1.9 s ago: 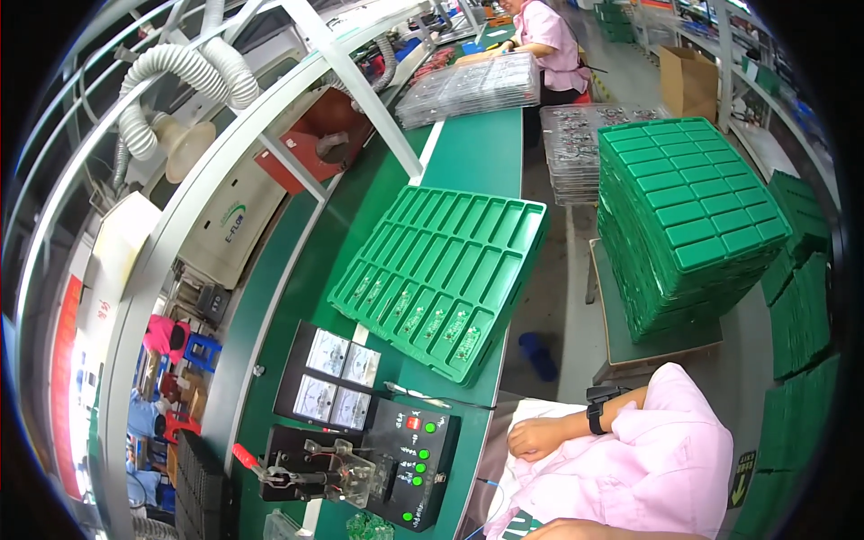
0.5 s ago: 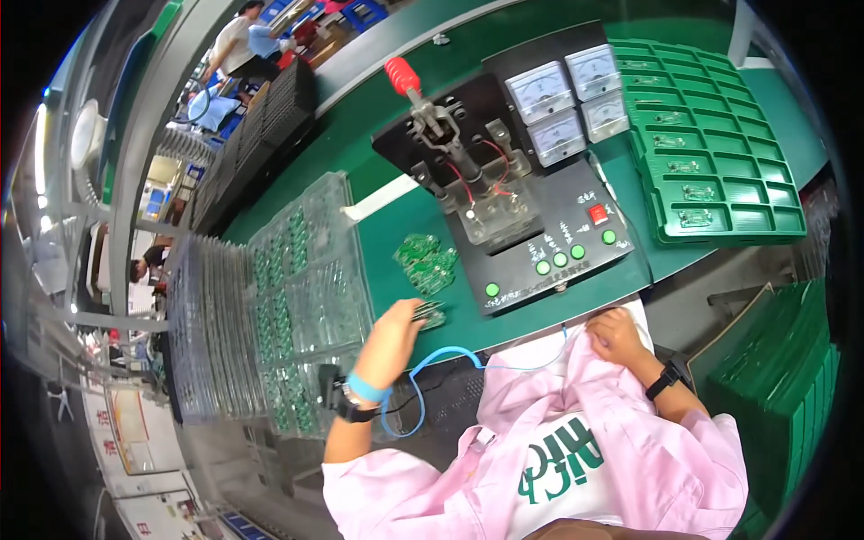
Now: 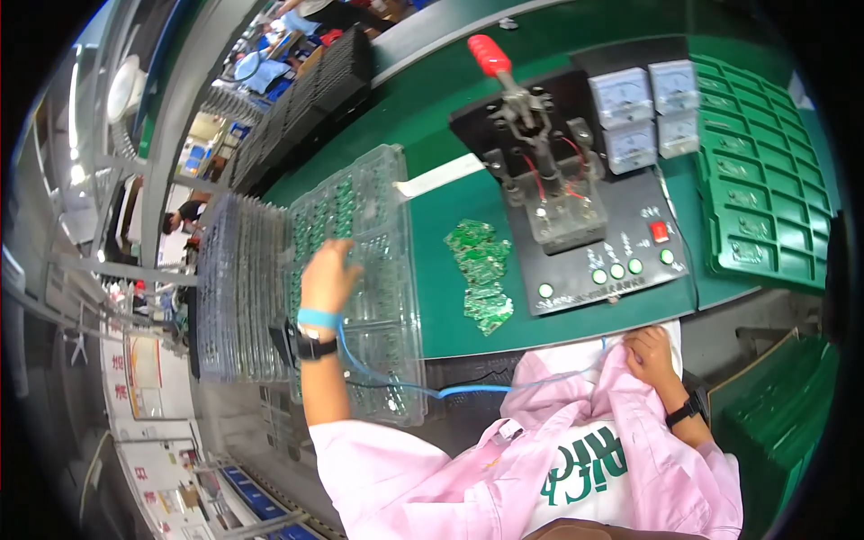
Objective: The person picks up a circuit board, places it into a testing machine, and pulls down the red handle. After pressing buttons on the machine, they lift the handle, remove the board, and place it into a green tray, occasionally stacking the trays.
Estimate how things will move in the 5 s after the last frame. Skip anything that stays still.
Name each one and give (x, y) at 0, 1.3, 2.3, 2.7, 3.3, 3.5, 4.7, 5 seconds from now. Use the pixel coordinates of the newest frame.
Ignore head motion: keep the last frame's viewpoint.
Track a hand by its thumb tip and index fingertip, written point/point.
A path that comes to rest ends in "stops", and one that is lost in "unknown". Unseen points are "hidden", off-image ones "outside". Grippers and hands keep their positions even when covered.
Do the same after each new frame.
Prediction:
bunch of green circuit boards: hidden (347, 223) (331, 211) (215, 246) (438, 286) (438, 281) stops
left hand: (357, 269)/(352, 244) (346, 245)/(343, 216) (341, 224)/(319, 211) (243, 245)/(227, 232) (439, 297)/(428, 269) (441, 306)/(437, 283) (586, 262)/(572, 232) (587, 277)/(575, 250)
right hand: (629, 352)/(629, 347) (629, 353)/(625, 342) (626, 348)/(626, 345) (629, 348)/(627, 344) (628, 349)/(627, 346) (629, 347)/(627, 344) (640, 359)/(635, 354) (549, 59)/(518, 4)

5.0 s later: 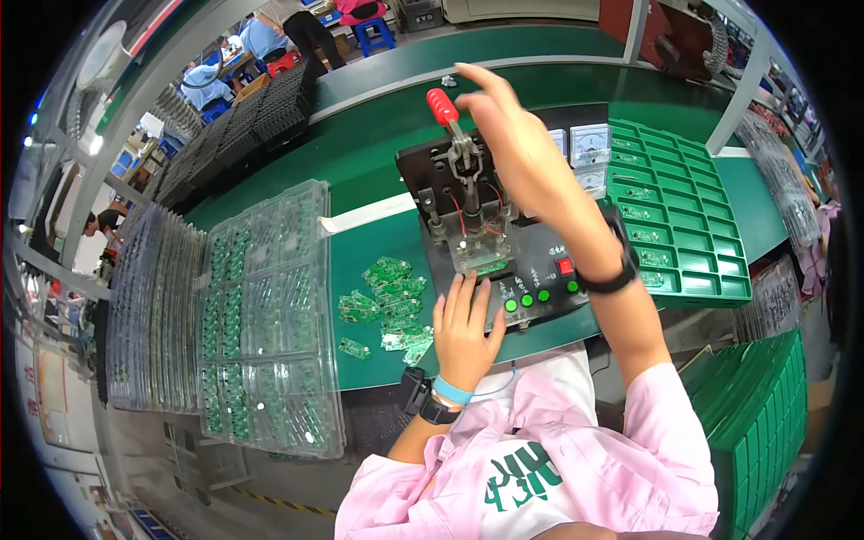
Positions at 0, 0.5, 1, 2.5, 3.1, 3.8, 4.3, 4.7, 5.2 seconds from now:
red clamp handle: (441, 107) (441, 107) (441, 107) (441, 107) (441, 107) (441, 107) (441, 107) (456, 176) (472, 242)
small green circuit board: (487, 267) (487, 267) (487, 267) (474, 274) (633, 214) (679, 216) stops
small green circuit board: hidden hidden hidden hidden (396, 339) (480, 283) (471, 274) stops
left hand: (493, 309)/(482, 286) (440, 318)/(438, 306) (448, 315)/(433, 279) (385, 353)/(387, 336) (414, 325)/(404, 323) (465, 297)/(478, 277) (489, 312)/(479, 270) (508, 347)/(489, 306) (462, 316)/(452, 289)
right hand: (479, 120)/(464, 74) (532, 323)/(528, 281) (521, 341)/(509, 319) (498, 281)/(489, 268) (638, 232)/(642, 212) (612, 203)/(617, 174) (497, 187)/(483, 121) (451, 244)/(430, 186) (533, 336)/(528, 303)

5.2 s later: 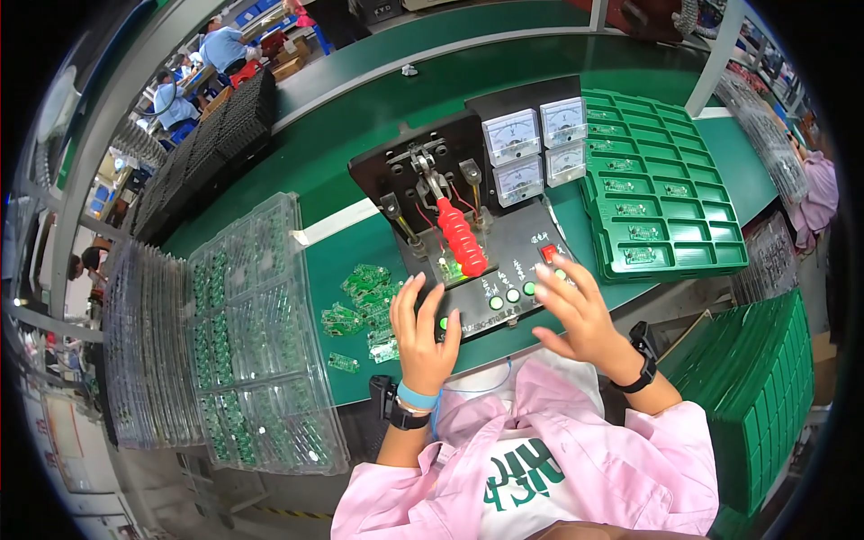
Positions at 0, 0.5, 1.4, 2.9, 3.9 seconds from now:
red clamp handle: (460, 239) (460, 239) (460, 239) (394, 97) (388, 102)
small green circuit board: (454, 269) (454, 269) (455, 271) (695, 253) (695, 253)
left hand: (455, 313)/(442, 286) (463, 292)/(435, 256) (388, 324)/(385, 310) (430, 135)/(394, 94) (457, 311)/(417, 271)
right hand: (532, 328)/(524, 295) (514, 332)/(504, 305) (488, 279)/(470, 262) (483, 340)/(472, 295) (531, 324)/(533, 298)

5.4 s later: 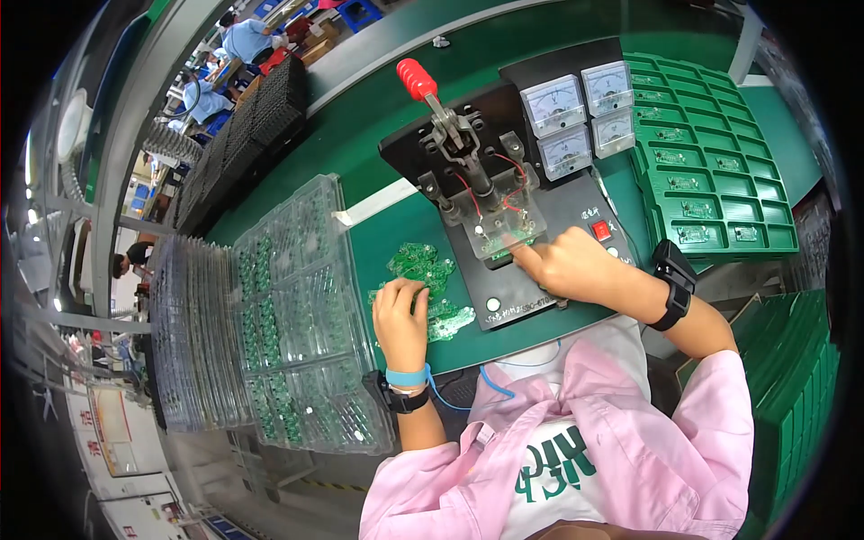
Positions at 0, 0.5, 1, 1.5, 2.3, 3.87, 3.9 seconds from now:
small green circuit board: (505, 250) (572, 233) (739, 190) stops
small green circuit board: hidden (438, 295) (505, 238) (509, 239) (517, 241) (512, 249) (515, 249)
left hand: (422, 294)/(416, 285) (426, 300)/(426, 292) (508, 271)/(513, 239) (560, 296)/(528, 239) (510, 271)/(466, 240) (431, 288)/(429, 271) (442, 285)/(441, 266)
right hand: (534, 270)/(517, 252) (581, 244)/(576, 233) (742, 196)/(743, 184) (479, 137)/(459, 74) (575, 324)/(567, 295) (540, 261)/(522, 242) (544, 262)/(526, 244)

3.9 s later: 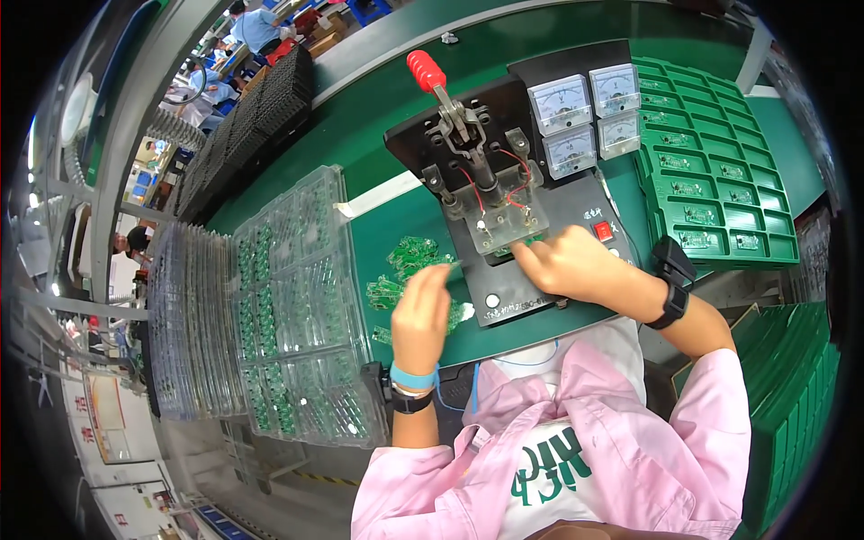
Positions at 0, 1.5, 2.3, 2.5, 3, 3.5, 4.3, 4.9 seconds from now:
red clamp handle: (425, 70) (425, 70) (472, 238) (412, 63) (420, 73) stops
small green circuit board: (510, 248) (739, 211) stops
small green circuit board: (452, 271) (516, 242) (516, 242) (516, 242) (501, 248) (578, 225) (723, 157) (723, 157)
small green circuit board: hidden hidden hidden hidden hidden (413, 277) (510, 238) (505, 244)
left hand: (437, 284)/(436, 265) (489, 264)/(469, 234) (500, 270)/(454, 245) (458, 274)/(430, 258) (423, 294)/(418, 284) (411, 283)/(409, 273) (525, 273)/(524, 249) (494, 268)/(462, 239)
right hand: (539, 262)/(522, 244) (570, 315)/(564, 284) (466, 230)/(471, 174) (412, 40)/outside (528, 258)/(513, 233) (587, 232)/(586, 219) (553, 94)/(540, 49) (572, 278)/(565, 239)

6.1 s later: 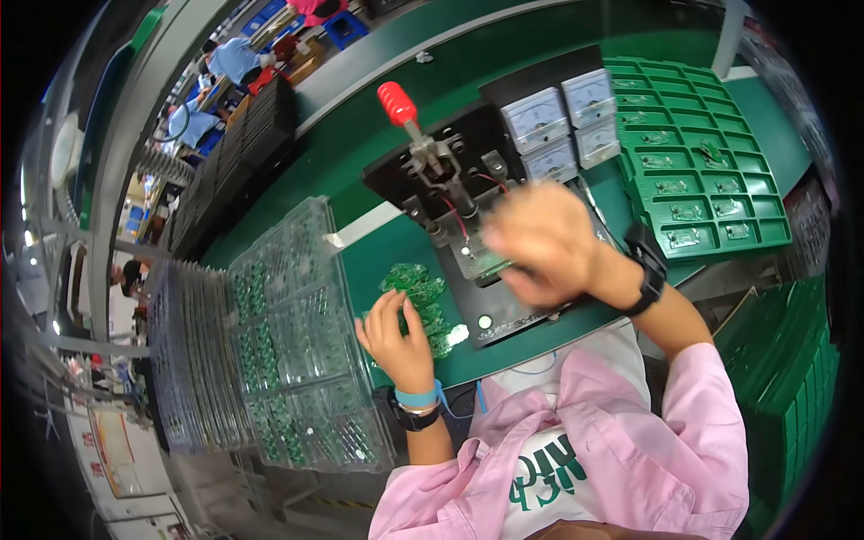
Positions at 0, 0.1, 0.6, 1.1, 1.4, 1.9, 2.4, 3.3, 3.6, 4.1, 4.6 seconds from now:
red clamp handle: (397, 103) (397, 103) (397, 103) (397, 103) (397, 103) (490, 243) (398, 102) stops
small green circuit board: (707, 153) (707, 153) (707, 153) (707, 153) (707, 153) (700, 145) (692, 122) stops
small green circuit board: (491, 267) (491, 267) (521, 269) (711, 124) (719, 122) (703, 115) (683, 106) stops
small green circuit board: hidden (414, 299) (479, 282) (502, 259) (505, 257) (505, 257) (505, 257) (505, 257) (509, 255) (586, 242) (688, 106)
small green circuit board: hidden hidden hidden hidden hidden hidden hidden hidden (412, 296) (496, 261) (504, 255)
left hand: (414, 306)/(394, 291) (410, 304)/(405, 293) (459, 298)/(470, 279) (521, 285)/(514, 259) (519, 305)/(514, 269) (525, 301)/(490, 253) (493, 291)/(468, 267) (415, 307)/(403, 292) (417, 305)/(413, 292) (507, 291)/(512, 263) (521, 300)/(517, 272)
right hand: (496, 272)/(476, 230) (521, 300)/(496, 275) (544, 289)/(523, 273) (708, 126)/(709, 122) (716, 132)/(714, 119) (693, 157)/(691, 130) (562, 334)/(556, 312) (480, 233)/(463, 194) (529, 277)/(515, 263) (604, 249)/(594, 242) (687, 104)/(687, 99)

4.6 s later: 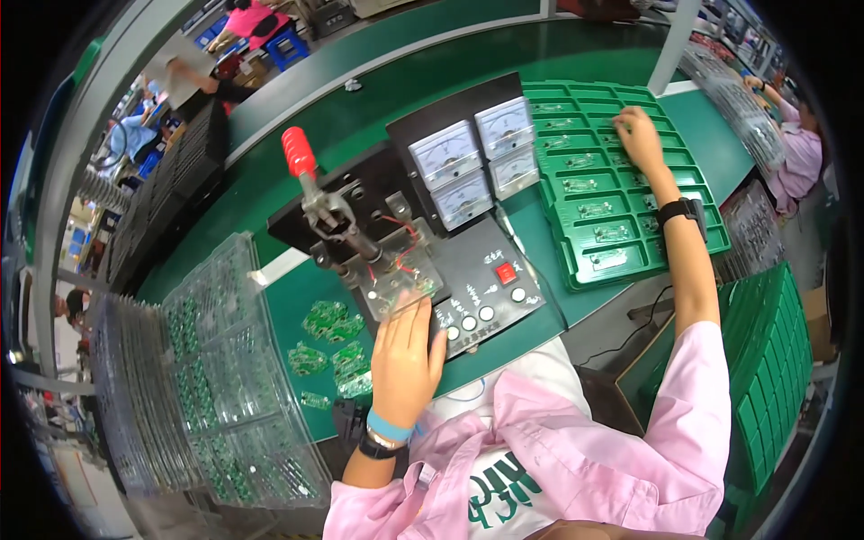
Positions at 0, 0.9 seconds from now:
small green circuit board: (618, 124) (603, 113)
left hand: (439, 334)/(433, 307) (402, 327)/(371, 292)
right hand: (617, 122)/(617, 117) (498, 357)/(478, 325)

